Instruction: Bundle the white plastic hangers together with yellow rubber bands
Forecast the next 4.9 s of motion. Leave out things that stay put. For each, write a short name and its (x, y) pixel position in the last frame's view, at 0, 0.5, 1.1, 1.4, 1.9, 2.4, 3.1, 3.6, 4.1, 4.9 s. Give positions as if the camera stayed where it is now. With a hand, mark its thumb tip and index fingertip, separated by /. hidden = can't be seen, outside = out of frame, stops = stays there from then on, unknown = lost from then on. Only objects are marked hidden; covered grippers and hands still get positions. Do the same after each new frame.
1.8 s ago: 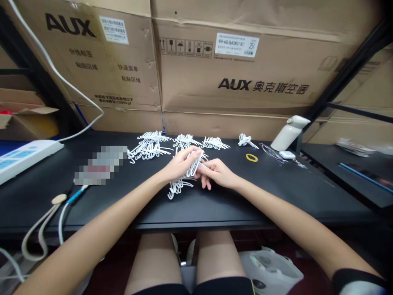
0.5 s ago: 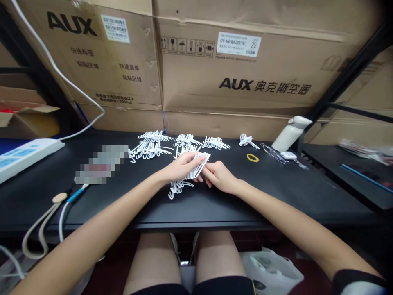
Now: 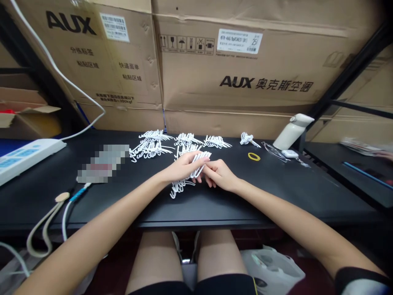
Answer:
bundle of white plastic hangers: (200, 164) (182, 150) (186, 156) (186, 155) (195, 158) (194, 158) (197, 159) stops
white plastic hanger: hidden (182, 178) (184, 177) (204, 174) (211, 159) (208, 147) (201, 157) hidden hidden hidden
left hand: (211, 160)/(209, 165) (181, 135)/(188, 141) (188, 139)/(193, 146) (190, 140)/(193, 148) (199, 147)/(200, 152) (197, 147)/(199, 152) (203, 152)/(203, 157) (203, 151)/(203, 157) (205, 153)/(205, 155) (205, 152)/(203, 159)
right hand: (200, 167)/(201, 182) (207, 155)/(209, 164) (200, 177)/(197, 179) (215, 177)/(213, 175) (216, 166)/(220, 164) (215, 152)/(216, 153) (206, 162)/(204, 164) (204, 162)/(205, 165) (203, 161)/(205, 164) (202, 162)/(204, 168)

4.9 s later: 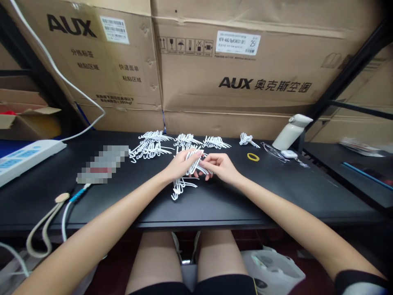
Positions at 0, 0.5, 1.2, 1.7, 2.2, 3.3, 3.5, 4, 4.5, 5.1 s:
bundle of white plastic hangers: (195, 162) (194, 162) (195, 161) (195, 161) (184, 153) (191, 155) (194, 157) (193, 158) (191, 155) (184, 152)
white plastic hanger: hidden hidden hidden (182, 181) (182, 181) (208, 147) (205, 152) (199, 156) hidden hidden
left hand: (204, 152)/(202, 160) (206, 155)/(202, 162) (206, 156)/(203, 161) (206, 157)/(203, 161) (188, 138)/(190, 144) (197, 147)/(197, 150) (200, 150)/(199, 153) (201, 152)/(200, 155) (201, 149)/(199, 152) (191, 141)/(190, 145)
right hand: (200, 163)/(203, 169) (200, 163)/(204, 169) (200, 163)/(202, 169) (200, 164)/(203, 169) (204, 160)/(214, 164) (216, 155)/(217, 155) (213, 161)/(214, 160) (207, 162)/(208, 162) (204, 157)/(207, 159) (189, 185)/(186, 185)

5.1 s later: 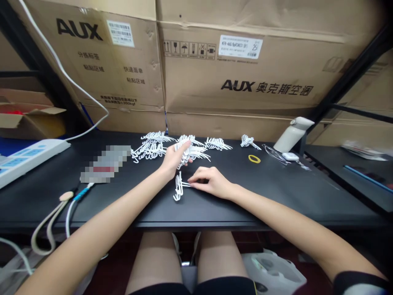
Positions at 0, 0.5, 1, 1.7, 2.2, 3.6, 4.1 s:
bundle of white plastic hangers: (186, 153) (186, 153) (186, 153) (193, 158) (195, 160) stops
white plastic hanger: (181, 184) (200, 174) (207, 172) (229, 144) (209, 149) (203, 157) hidden
white plastic hanger: (178, 188) (197, 180) (203, 175) (213, 176) stops
left hand: (193, 142)/(192, 146) (192, 142)/(191, 146) (192, 142)/(191, 146) (203, 152)/(200, 155) (205, 154)/(202, 155) (206, 155)/(203, 156) (208, 158)/(206, 159)
right hand: (191, 186)/(187, 185) (207, 175)/(204, 172) (216, 173)/(218, 176) (234, 146)/(242, 150) (217, 153)/(216, 156) (206, 161)/(208, 167) (202, 167)/(203, 172)

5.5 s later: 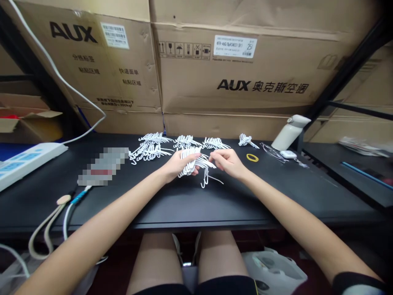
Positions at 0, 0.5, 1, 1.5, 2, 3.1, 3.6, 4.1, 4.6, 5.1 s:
white plastic hanger: (206, 177) (209, 169) (210, 153) (206, 159) hidden hidden hidden hidden hidden hidden
left hand: (202, 154)/(202, 158) (200, 152)/(200, 155) (204, 156)/(202, 159) (204, 157)/(201, 160) (205, 157)/(201, 162) (205, 165)/(200, 163) (204, 171)/(200, 167) (204, 164)/(200, 163) (197, 156)/(196, 157) (199, 157)/(196, 158)
right hand: (212, 154)/(212, 165) (214, 176)/(216, 176) (212, 158)/(216, 162) (209, 159)/(212, 165) (206, 162)/(209, 168) (201, 170)/(204, 170) (201, 171)/(204, 171) (208, 161)/(208, 164) (248, 157)/(253, 158) (254, 145)/(256, 148)

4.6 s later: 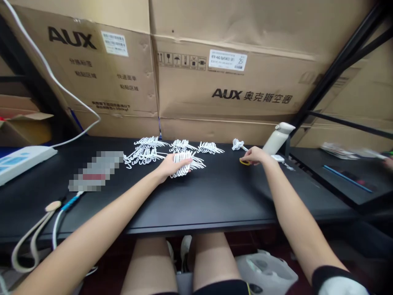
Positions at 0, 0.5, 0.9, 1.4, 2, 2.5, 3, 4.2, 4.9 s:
yellow rubber band: (244, 161) (246, 155) (222, 151) (204, 166) (200, 166) (188, 168) (191, 167) (188, 172) (198, 169)
left hand: (193, 160)/(191, 161) (195, 161)/(192, 162) (195, 159)/(193, 159) (198, 158)/(199, 156) (197, 158)/(199, 154) (181, 146)/(183, 147) (187, 149)/(188, 150) (186, 151)/(190, 153) (194, 156)/(198, 158)
right hand: (241, 161)/(245, 162) (246, 150)/(248, 152) (221, 146)/(218, 145) (199, 178)/(197, 156) (195, 174)/(203, 164) (190, 174)/(191, 176) (193, 170)/(192, 169) (193, 184)/(186, 185) (206, 163)/(205, 162)

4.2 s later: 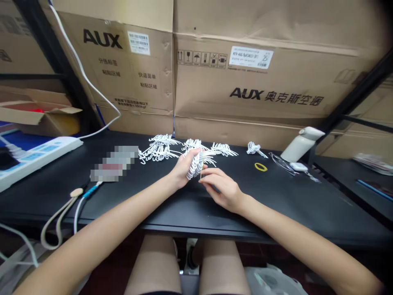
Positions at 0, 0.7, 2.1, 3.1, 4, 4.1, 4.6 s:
bundle of white plastic hangers: (196, 164) (199, 168) (206, 171) (213, 175) (214, 174) (215, 174) (211, 166)
yellow rubber band: (201, 172) (212, 170) (220, 165) hidden hidden hidden hidden
left hand: (200, 150)/(204, 152) (208, 156)/(212, 158) (218, 174)/(219, 168) (216, 190)/(211, 171) (215, 187)/(215, 170) (217, 187)/(218, 168) (214, 172)/(214, 166)
right hand: (206, 185)/(199, 186) (222, 165)/(220, 163) (223, 160)/(230, 158) (206, 183)/(205, 174) (210, 180)/(205, 172) (209, 180)/(207, 170) (225, 170)/(224, 166)

